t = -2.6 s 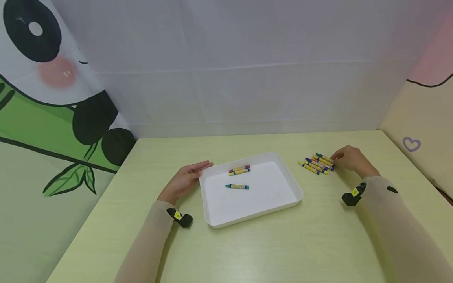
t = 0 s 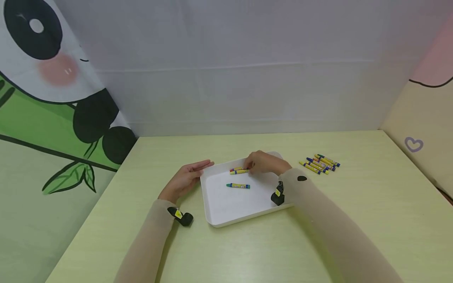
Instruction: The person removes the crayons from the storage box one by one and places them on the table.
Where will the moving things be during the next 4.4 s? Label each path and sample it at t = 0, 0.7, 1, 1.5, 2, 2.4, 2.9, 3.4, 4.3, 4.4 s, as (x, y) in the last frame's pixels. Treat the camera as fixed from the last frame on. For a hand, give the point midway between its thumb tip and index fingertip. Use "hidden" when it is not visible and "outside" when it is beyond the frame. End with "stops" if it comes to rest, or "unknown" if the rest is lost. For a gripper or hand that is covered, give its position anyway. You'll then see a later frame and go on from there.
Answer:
yellow crayon: (240, 172) (240, 175) (242, 170) (259, 160) (283, 156) (298, 161) (305, 168) stops
right hand: (240, 172) (241, 174) (243, 171) (259, 161) (282, 159) (297, 164) (303, 172) (304, 173) (275, 156) (270, 157)

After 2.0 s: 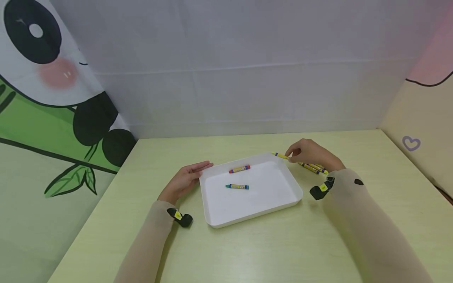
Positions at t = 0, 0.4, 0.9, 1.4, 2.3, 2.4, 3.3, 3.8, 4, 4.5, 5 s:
yellow crayon: (282, 156) (296, 161) (304, 168) stops
right hand: (281, 159) (296, 164) (302, 172) (303, 173) (274, 157) (269, 157) (243, 167) (240, 170) (240, 171) stops

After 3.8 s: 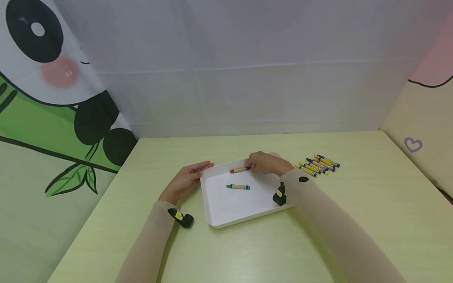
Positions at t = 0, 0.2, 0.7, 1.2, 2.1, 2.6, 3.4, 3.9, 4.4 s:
red crayon: (241, 169) (240, 170) (241, 172) (242, 173) (281, 157) (300, 167) (302, 172) stops
right hand: (241, 170) (241, 171) (243, 174) (244, 173) (284, 160) (301, 170) (303, 177) (296, 165) (271, 162)

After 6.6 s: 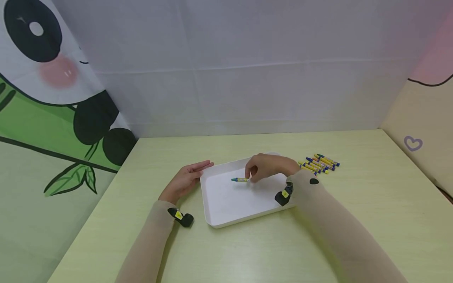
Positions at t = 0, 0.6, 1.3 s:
teal blue crayon: (242, 180) (268, 166) (298, 169)
right hand: (244, 181) (270, 169) (299, 173)

